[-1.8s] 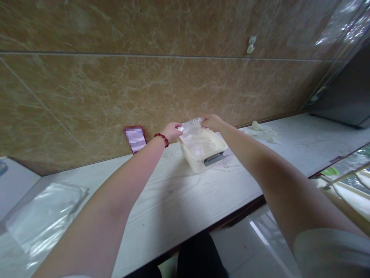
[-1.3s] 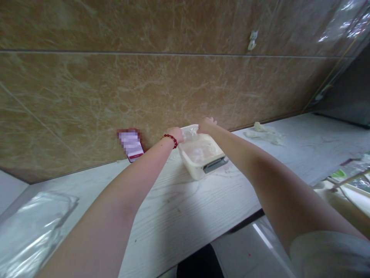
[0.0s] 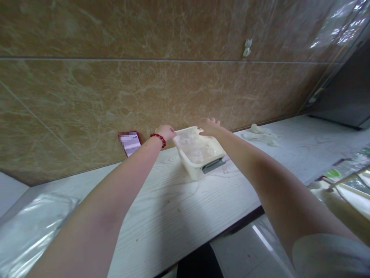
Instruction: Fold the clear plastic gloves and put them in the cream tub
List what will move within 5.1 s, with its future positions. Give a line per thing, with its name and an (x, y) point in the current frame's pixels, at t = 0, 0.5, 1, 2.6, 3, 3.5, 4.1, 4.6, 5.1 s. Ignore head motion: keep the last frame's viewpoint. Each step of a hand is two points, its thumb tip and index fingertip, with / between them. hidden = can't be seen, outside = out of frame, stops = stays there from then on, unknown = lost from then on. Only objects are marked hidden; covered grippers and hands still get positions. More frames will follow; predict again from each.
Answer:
clear pack of plastic gloves: (38, 230) (38, 230) (38, 230) (34, 228) (32, 229) (29, 234) outside (4, 248) (5, 247)
left hand: (175, 136)/(174, 136) (133, 167)/(135, 164) (76, 241)/(85, 229) outside/(13, 234) outside/(11, 229) (6, 226)/(8, 228) outside outside unknown

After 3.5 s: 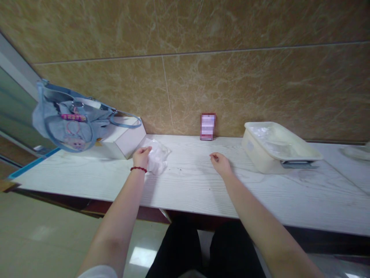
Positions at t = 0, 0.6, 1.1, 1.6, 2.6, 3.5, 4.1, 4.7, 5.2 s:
clear plastic glove: hidden hidden (130, 176) (122, 180) (151, 179) (195, 150) (209, 171) (228, 182) (228, 165)
clear plastic glove: hidden hidden hidden hidden hidden (154, 153) (152, 162) (170, 171) (170, 171)
clear pack of plastic gloves: (156, 156) (151, 157) (153, 156) (153, 156) (160, 164) stops
left hand: (151, 147)/(150, 149) (131, 159)/(130, 159) (113, 178)/(113, 179) (94, 191)/(93, 191) (159, 160)/(158, 154) (145, 143)/(142, 143) (143, 155)/(135, 157) (209, 170)/(207, 153) (220, 148)/(214, 148)
right hand: (213, 157)/(210, 156) (174, 166)/(170, 161) (149, 174)/(150, 165) (150, 173)/(150, 166) (160, 162)/(160, 160) (212, 145)/(211, 147) (239, 159)/(233, 159) (236, 161)/(230, 165) (235, 150)/(234, 145)

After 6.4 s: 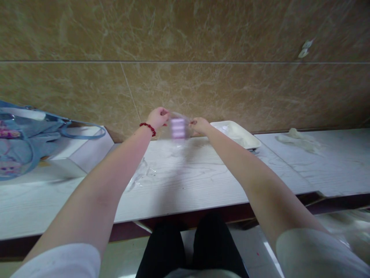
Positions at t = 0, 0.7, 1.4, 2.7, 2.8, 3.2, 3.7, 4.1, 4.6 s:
clear plastic glove: (180, 131) (182, 143) (177, 155) (177, 165) (177, 164) (170, 161) (168, 158) (168, 161) (165, 167)
left hand: (170, 115)/(169, 116) (185, 130)/(183, 129) (182, 131)/(180, 132) (183, 141)/(180, 144) (183, 140)/(179, 143) (184, 139)/(180, 143) (178, 132)/(175, 135) (179, 135)/(174, 138) (189, 140)/(184, 143)
right hand: (189, 126)/(189, 126) (185, 135)/(186, 136) (183, 169)/(185, 168) (193, 153)/(194, 153) (194, 150)/(195, 148) (181, 167)/(178, 159) (187, 173)/(185, 164) (199, 188)/(201, 188) (172, 180)/(173, 166)

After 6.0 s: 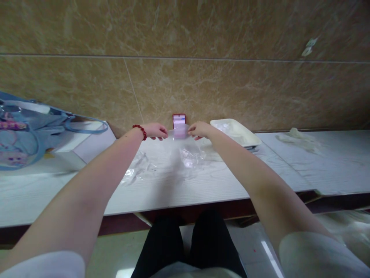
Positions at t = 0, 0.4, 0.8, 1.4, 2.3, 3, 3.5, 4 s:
clear plastic glove: (185, 148) (181, 126) (181, 138) (187, 161) (186, 155) (187, 157) (187, 156) (181, 159)
left hand: (168, 138)/(168, 137) (171, 112)/(170, 111) (172, 147)/(172, 147) (176, 185)/(177, 182) (185, 154)/(182, 151) (186, 154)/(182, 151) (186, 154)/(182, 151) (175, 158)/(171, 156)
right hand: (188, 135)/(187, 134) (192, 119)/(190, 119) (193, 145)/(190, 144) (198, 178)/(193, 173) (188, 149)/(187, 149) (187, 146)/(189, 145) (189, 141)/(190, 136) (189, 141)/(186, 140)

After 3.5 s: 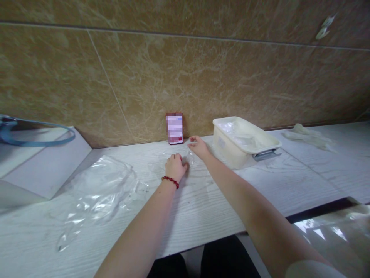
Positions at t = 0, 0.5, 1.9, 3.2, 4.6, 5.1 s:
clear plastic glove: (188, 165) (180, 170) (173, 175) (187, 171) stops
left hand: (186, 163)/(181, 160) (173, 170)/(167, 168) (174, 173)/(166, 168) (186, 174)/(177, 158) (193, 163)/(192, 163) (191, 168)/(191, 166)
right hand: (189, 146)/(189, 140) (188, 146)/(185, 145) (175, 163)/(173, 159) (198, 146)/(197, 147) (200, 164)/(199, 164) (201, 168)/(195, 164)

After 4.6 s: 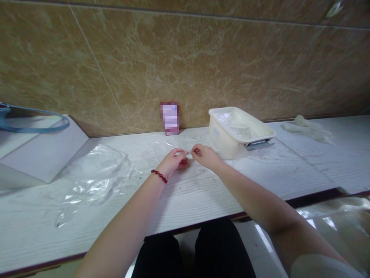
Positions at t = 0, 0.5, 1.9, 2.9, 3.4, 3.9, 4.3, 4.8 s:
clear plastic glove: (182, 161) (182, 161) (172, 165) (173, 165) (173, 166) (169, 167) stops
left hand: (186, 152)/(185, 152) (183, 157)/(183, 155) (135, 156)/(136, 156) (152, 153)/(147, 146) (152, 141)/(154, 146) (154, 142)/(160, 147) (154, 158)/(156, 153) (156, 168)/(156, 156)
right hand: (193, 153)/(191, 153) (193, 157)/(187, 153) (193, 169)/(188, 160) (191, 158)/(189, 156) (190, 156)/(187, 155) (173, 163)/(169, 159) stops

